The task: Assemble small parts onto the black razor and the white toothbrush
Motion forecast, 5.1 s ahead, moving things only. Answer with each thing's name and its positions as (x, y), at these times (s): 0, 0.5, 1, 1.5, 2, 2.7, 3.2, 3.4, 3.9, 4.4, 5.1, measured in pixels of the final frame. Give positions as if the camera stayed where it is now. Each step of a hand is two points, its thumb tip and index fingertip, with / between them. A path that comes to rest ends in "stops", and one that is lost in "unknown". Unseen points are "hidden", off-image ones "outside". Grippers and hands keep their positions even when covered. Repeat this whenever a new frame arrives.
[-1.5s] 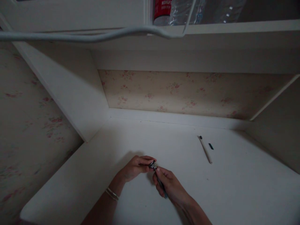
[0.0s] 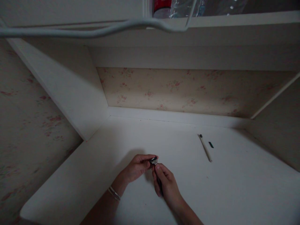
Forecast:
black razor handle: (159, 179) (159, 178) (159, 178) (158, 179) (159, 181) (159, 186) (161, 181) (160, 179) (160, 180) stops
small razor blade cartridge: (153, 159) (153, 160) (152, 159) (153, 159) (152, 163) (150, 168) (153, 162) (153, 161) (153, 163) stops
left hand: (150, 165)/(155, 157) (149, 166)/(153, 158) (148, 162)/(153, 155) (150, 165)/(154, 157) (150, 169)/(154, 163) (148, 175)/(153, 171) (149, 167)/(153, 159) (150, 166)/(154, 159) (152, 168)/(155, 162) (152, 170)/(155, 164) (152, 172)/(154, 166)

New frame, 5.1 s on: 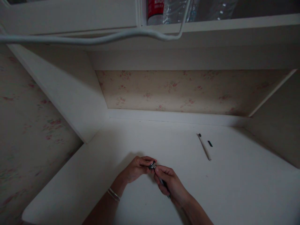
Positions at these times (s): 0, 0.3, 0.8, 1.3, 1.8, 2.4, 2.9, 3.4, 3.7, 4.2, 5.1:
small razor blade cartridge: (152, 164) (151, 163) (151, 164) (151, 165) (151, 167) (150, 165) (150, 157) (152, 159) (152, 161) stops
left hand: (151, 172)/(154, 166) (151, 170)/(153, 165) (151, 170)/(153, 166) (150, 171)/(152, 165) (150, 174)/(153, 167) (147, 171)/(152, 163) (145, 161)/(149, 155) (148, 163)/(151, 156) (148, 165)/(152, 158) (149, 167)/(152, 159) (149, 167)/(153, 160)
right hand: (156, 167)/(154, 176) (155, 167)/(155, 181) (156, 167)/(154, 180) (156, 170)/(154, 182) (155, 170)/(152, 178) (155, 170)/(152, 185) (157, 165)/(153, 177) (157, 166)/(156, 177) (156, 166)/(155, 177) stops

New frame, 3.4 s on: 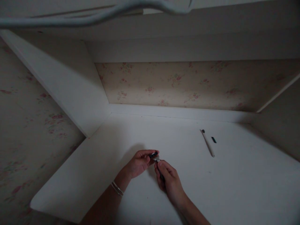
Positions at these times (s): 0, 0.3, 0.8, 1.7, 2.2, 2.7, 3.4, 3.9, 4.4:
black razor handle: (161, 174) (160, 175) (160, 175) (162, 177) (158, 176) (160, 176) (161, 179) (165, 179) (164, 173)
small razor blade cartridge: (154, 154) (154, 156) (155, 157) (154, 158) (152, 160) (152, 160) (152, 162) (153, 166) (154, 157)
left hand: (150, 159)/(153, 152) (150, 161)/(154, 153) (151, 162)/(154, 154) (151, 163)/(155, 156) (150, 164)/(152, 160) (149, 166)/(150, 160) (150, 169)/(152, 164) (151, 174)/(154, 169) (152, 164)/(154, 156)
right hand: (159, 162)/(158, 172) (158, 162)/(157, 172) (157, 162)/(157, 172) (159, 161)/(155, 172) (155, 165)/(154, 178) (156, 166)/(152, 170) (158, 165)/(157, 178) (159, 167)/(159, 181) (161, 159)/(157, 172)

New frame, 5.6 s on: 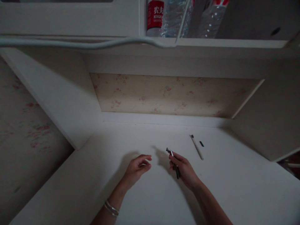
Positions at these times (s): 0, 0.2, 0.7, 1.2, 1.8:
black razor handle: (175, 164) (187, 154) (189, 146) stops
small razor blade cartridge: (168, 150) (180, 141) (186, 136) stops
left hand: (151, 165)/(152, 158) (152, 167)/(154, 160) (154, 169)/(156, 163) stops
right hand: (170, 156)/(167, 155) (184, 147)/(182, 145) (185, 141)/(186, 143) (186, 142)/(188, 140) (186, 142)/(188, 141)

